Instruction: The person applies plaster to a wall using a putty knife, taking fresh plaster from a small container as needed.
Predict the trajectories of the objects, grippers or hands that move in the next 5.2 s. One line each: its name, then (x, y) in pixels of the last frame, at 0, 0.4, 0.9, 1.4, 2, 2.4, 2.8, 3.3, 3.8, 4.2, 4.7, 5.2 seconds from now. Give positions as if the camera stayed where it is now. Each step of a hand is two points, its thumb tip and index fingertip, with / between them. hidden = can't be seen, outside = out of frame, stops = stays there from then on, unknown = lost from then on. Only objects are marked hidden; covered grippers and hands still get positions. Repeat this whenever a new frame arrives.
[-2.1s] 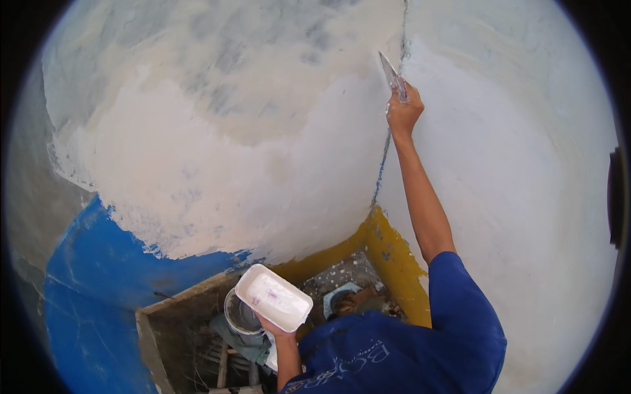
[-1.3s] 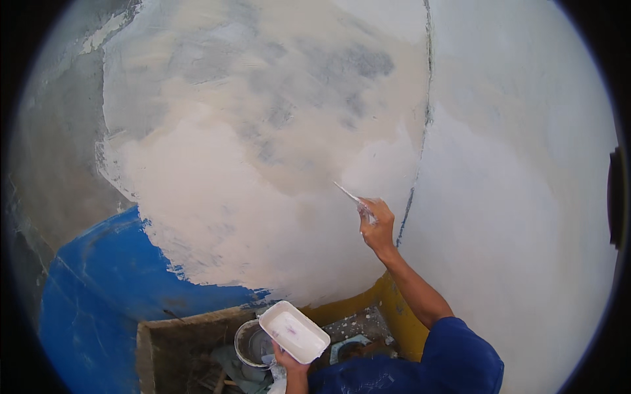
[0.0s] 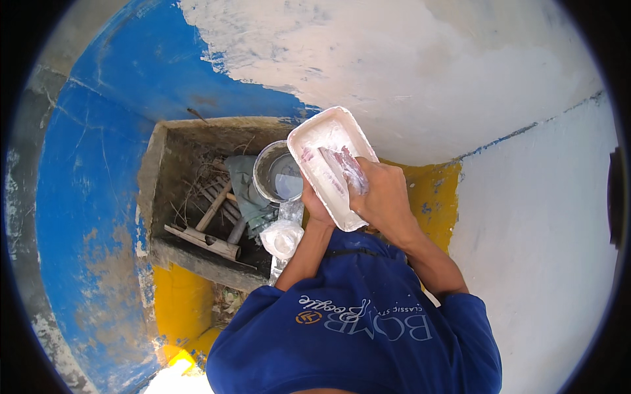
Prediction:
putty knife with pink handle: (344, 171) (337, 173) (348, 173) (364, 164) (486, 134) hidden hidden hidden hidden hidden hidden hidden
white rectangular plaster container: (333, 165) (337, 164) (343, 160) (366, 164) (369, 175) (370, 182) (363, 176) (368, 178) (360, 178) (356, 179) (357, 178) (363, 182)
left hand: (298, 170)/(324, 148) (311, 171)/(325, 147) (306, 166)/(331, 148) (334, 161)/(359, 147) unknown
right hand: (353, 186)/(353, 169) (346, 187)/(348, 171) (357, 184)/(359, 173) (364, 178)/(364, 162) (502, 141)/(498, 131) unknown

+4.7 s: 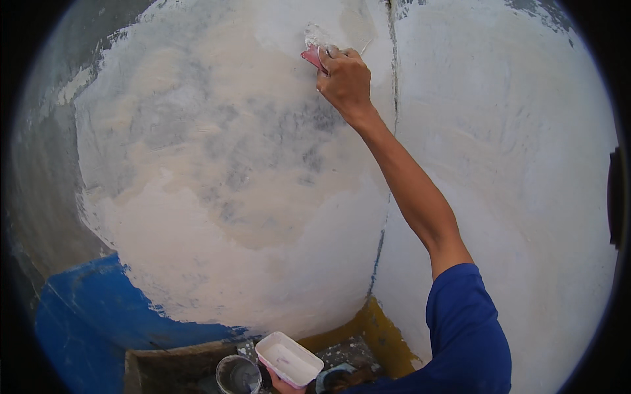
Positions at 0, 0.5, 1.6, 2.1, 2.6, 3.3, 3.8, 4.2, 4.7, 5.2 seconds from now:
putty knife with pink handle: (318, 49) (362, 37) (358, 49) (372, 43) (369, 40) (351, 55) (341, 71) (339, 70) (346, 26) (339, 48)
right hand: (330, 64)/(326, 48) (381, 53)/(370, 37) (368, 62)/(361, 44) (377, 57)/(375, 53) (367, 59)/(362, 42) (359, 69)/(350, 53) (351, 84)/(344, 64) (343, 83)/(337, 68) (352, 37)/(349, 28) (351, 62)/(339, 47)

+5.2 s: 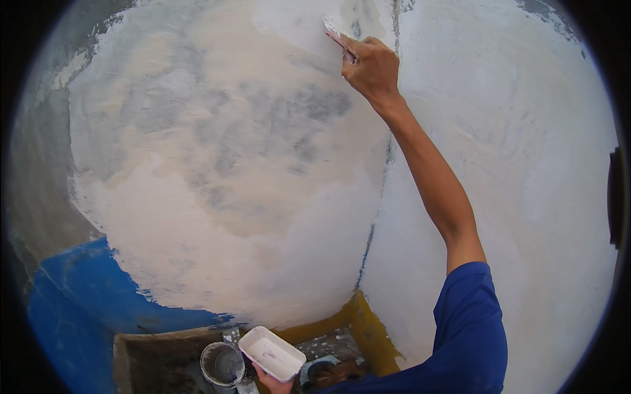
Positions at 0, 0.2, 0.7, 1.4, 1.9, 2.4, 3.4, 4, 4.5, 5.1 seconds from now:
putty knife with pink handle: (337, 37) (368, 26) (395, 21) (351, 22) (325, 65) (340, 54) (382, 12) (359, 27) (360, 14) (384, 25)
right hand: (349, 52)/(338, 37) (372, 38)/(369, 20) (392, 33)/(390, 17) (355, 34)/(352, 17) (336, 76)/(330, 58) (346, 66)/(341, 48) (380, 24)/(382, 12) (361, 46)/(361, 28) (364, 28)/(361, 11) (378, 42)/(377, 24)

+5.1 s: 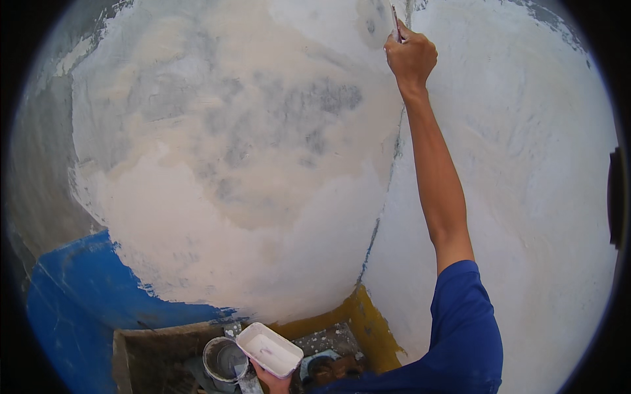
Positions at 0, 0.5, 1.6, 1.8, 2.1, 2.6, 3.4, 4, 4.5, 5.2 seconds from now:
putty knife with pink handle: (394, 22) (381, 9) (361, 31) (376, 34) (381, 41) (386, 27) (393, 21) (383, 37) (404, 31) (364, 19)
right hand: (388, 38)/(388, 20) (375, 23)/(376, 20) (374, 49)/(366, 33) (379, 54)/(375, 37) (378, 58)/(377, 39) (382, 42)/(382, 25) (393, 36)/(392, 18) (385, 53)/(382, 35) (396, 49)/(396, 42) (366, 39)/(367, 31)

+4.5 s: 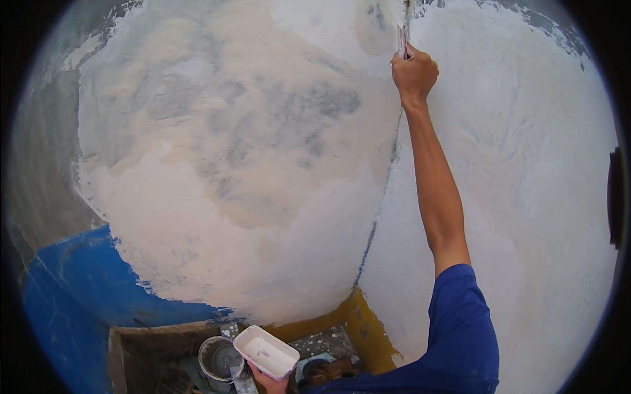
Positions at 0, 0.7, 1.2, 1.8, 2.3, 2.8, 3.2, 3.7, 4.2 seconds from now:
putty knife with pink handle: (402, 38) (364, 26) (378, 14) (359, 31) (335, 26) (346, 24) (356, 42) (373, 6) (371, 5)
right hand: (394, 56)/(394, 49) (366, 46)/(367, 38) (381, 34)/(384, 26) (363, 44)/(362, 32) (342, 46)/(338, 30) (352, 41)/(348, 23) (359, 60)/(356, 42) (374, 20)/(372, 11) (375, 13)/outside

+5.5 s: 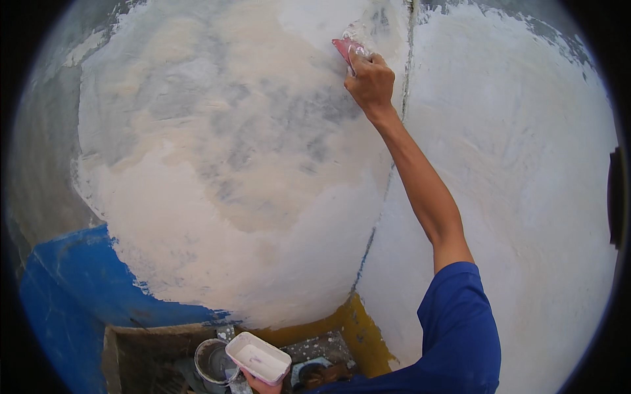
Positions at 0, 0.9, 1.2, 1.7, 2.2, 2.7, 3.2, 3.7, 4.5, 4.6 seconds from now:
putty knife with pink handle: (350, 49) (388, 23) (367, 28) (380, 20) (401, 18) (406, 36) (401, 19) (380, 33) (362, 56) (363, 60)
right hand: (354, 67)/(349, 49) (383, 31)/(385, 16) (369, 41)/(371, 26) (381, 35)/(380, 19) (397, 37)/(396, 22) (404, 50)/(406, 35) (400, 31)/(401, 19) (377, 49)/(378, 32) (372, 75)/(368, 60) (371, 79)/(367, 64)

